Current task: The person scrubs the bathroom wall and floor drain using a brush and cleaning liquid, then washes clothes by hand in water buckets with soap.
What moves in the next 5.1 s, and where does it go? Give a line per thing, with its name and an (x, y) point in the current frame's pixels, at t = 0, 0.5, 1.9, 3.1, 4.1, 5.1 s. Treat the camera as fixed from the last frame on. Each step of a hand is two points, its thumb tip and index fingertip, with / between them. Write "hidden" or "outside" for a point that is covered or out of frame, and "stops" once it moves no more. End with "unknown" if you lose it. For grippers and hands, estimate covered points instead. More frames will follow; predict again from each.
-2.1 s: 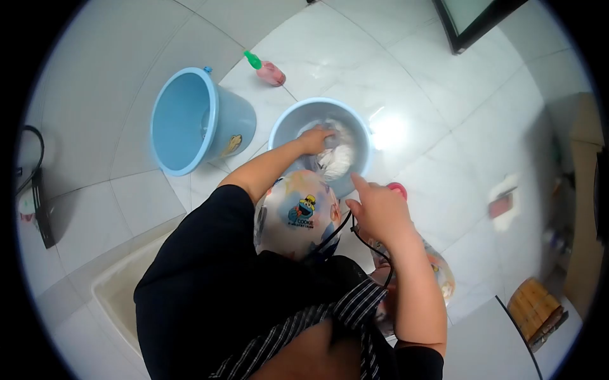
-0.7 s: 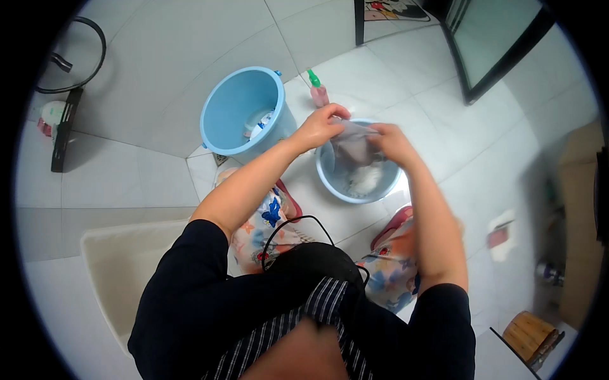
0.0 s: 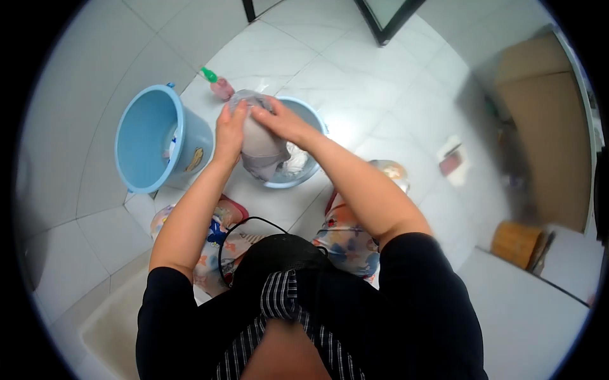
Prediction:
grey garment: (260, 141) (258, 141) (261, 146) (246, 126) (247, 109) (235, 130)
left hand: (242, 100)/(246, 97) (228, 98)/(230, 95) (251, 93)/(246, 99) (220, 103)/(224, 103) (232, 117)/(232, 113) (224, 120)/(231, 106)
right hand: (252, 111)/(267, 96) (241, 127)/(249, 112) (253, 98)/(245, 105) (255, 88)/(258, 98) (258, 83)/(257, 92) (257, 96)/(269, 102)

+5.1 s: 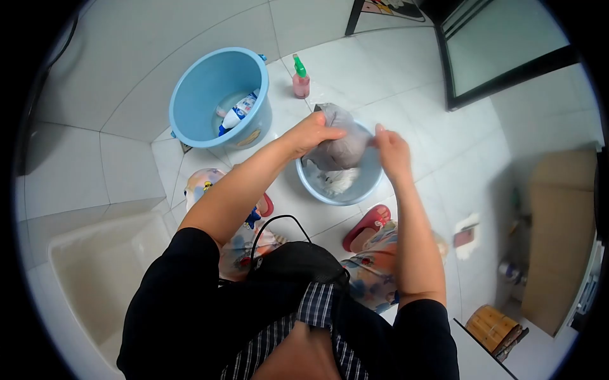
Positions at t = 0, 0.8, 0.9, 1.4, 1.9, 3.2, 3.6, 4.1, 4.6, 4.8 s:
grey garment: (341, 143) (349, 147) (347, 148) (352, 157) (341, 159) (368, 147) (369, 145) (350, 155) (343, 146) (352, 138)
left hand: (344, 132)/(350, 121) (344, 131)/(346, 125) (343, 127)/(346, 123) (346, 150)/(343, 141) (345, 118)/(338, 125) (343, 158)/(347, 147) (332, 154)/(336, 144) (338, 141)/(346, 132) (327, 122)/(333, 121) (324, 126)/(328, 127)
right hand: (377, 126)/(376, 135) (379, 122)/(374, 127) (371, 127)/(367, 130) (380, 126)/(373, 125) (372, 125)/(368, 126) (408, 121)/(398, 122) (411, 124)/(407, 124) (378, 128)/(373, 137) (374, 124)/(367, 131) (396, 117)/(381, 118)

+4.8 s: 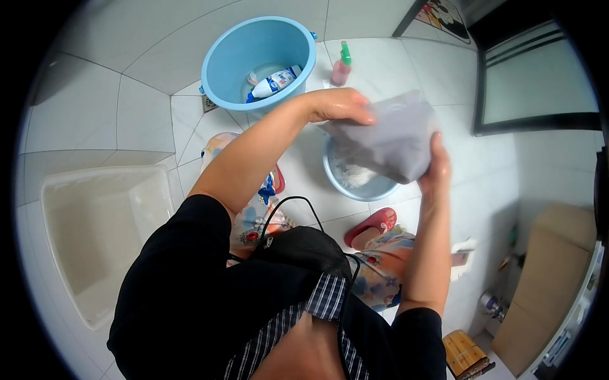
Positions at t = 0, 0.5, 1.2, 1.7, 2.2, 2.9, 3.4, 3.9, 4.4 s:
grey garment: (393, 138) (413, 147) (420, 147) (400, 145) (388, 137) (383, 143) (393, 146) (377, 134) (389, 134)
left hand: (373, 119)/(373, 121) (353, 142)/(353, 139) (346, 123)/(349, 117) (392, 113)/(395, 109) (382, 117)/(382, 117) (375, 125)/(369, 111) (391, 131)/(377, 111) (387, 120)/(387, 113) (384, 118)/(380, 98)
right hand: (438, 130)/(422, 127) (476, 145)/(460, 131) (473, 145)/(460, 131) (430, 141)/(418, 131) (430, 136)/(429, 123) (405, 148)/(410, 142) (427, 132)/(429, 134) (421, 131)/(411, 130) (415, 134)/(412, 125)

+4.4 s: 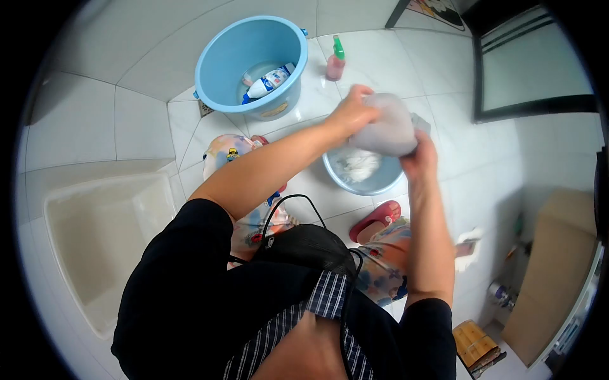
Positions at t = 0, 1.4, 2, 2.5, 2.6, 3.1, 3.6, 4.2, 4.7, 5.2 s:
grey garment: (386, 126) (391, 136) (380, 126) (415, 143) (403, 150) (407, 152) (410, 147) (372, 133) (371, 133) (373, 142)
left hand: (380, 110)/(375, 90) (395, 123)/(390, 121) (388, 109)/(385, 100) (397, 186)/(410, 185) (394, 205)/(406, 205) (371, 192)/(382, 196) (384, 136)/(384, 123) (382, 107)/(385, 96) (385, 109)/(391, 106) (391, 121)/(392, 115)
right hand: (413, 125)/(409, 116) (433, 120)/(416, 117) (414, 120)/(406, 125) (437, 118)/(405, 117) (438, 120)/(409, 122) (434, 127)/(422, 121) (447, 130)/(434, 117) (399, 137)/(394, 137) (403, 129)/(410, 120) (398, 132)/(404, 124)

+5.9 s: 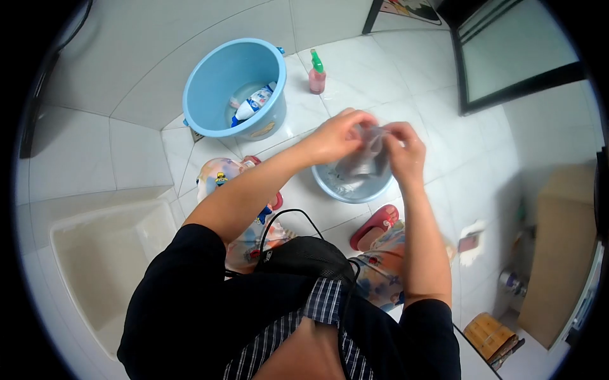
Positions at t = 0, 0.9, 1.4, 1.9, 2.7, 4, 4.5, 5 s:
grey garment: (364, 154) (376, 155) (384, 153) (388, 152) (365, 146) (370, 159) (372, 158) (366, 149)
left hand: (362, 148)/(378, 125) (365, 144)/(362, 137) (371, 144)/(372, 138) (373, 142)/(368, 140) (360, 116)/(351, 123) (370, 130)/(367, 132) (360, 126)/(350, 132) (361, 111)/(362, 118)
right hand: (387, 132)/(387, 127) (394, 137)/(399, 136) (419, 129)/(421, 130) (427, 125)/(431, 127) (389, 129)/(396, 129) (397, 120)/(384, 125) (419, 119)/(389, 122) (418, 117)/(390, 122)

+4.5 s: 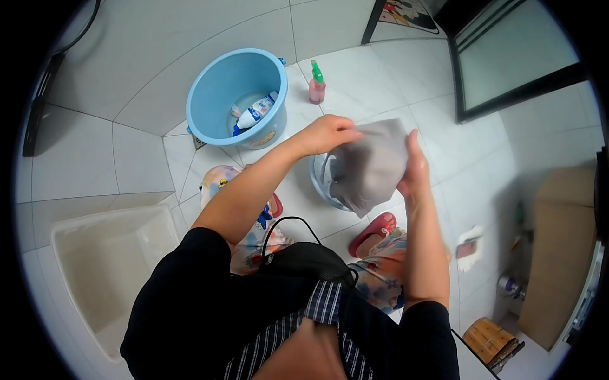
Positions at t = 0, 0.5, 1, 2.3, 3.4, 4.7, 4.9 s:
grey garment: (369, 165) (363, 157) (365, 162) (361, 162) (373, 149) (346, 175) (359, 175)
left hand: (358, 135)/(349, 141) (359, 121)/(360, 127) (369, 147)/(370, 140) (357, 132)/(354, 127) (356, 116)/(363, 121) (381, 127)/(375, 131) (396, 140)/(387, 144)
right hand: (414, 127)/(386, 131) (413, 125)/(387, 131) (377, 143)/(373, 130) (361, 162)/(368, 149) (408, 133)/(396, 130) (373, 130)/(372, 131) (396, 131)/(386, 135)

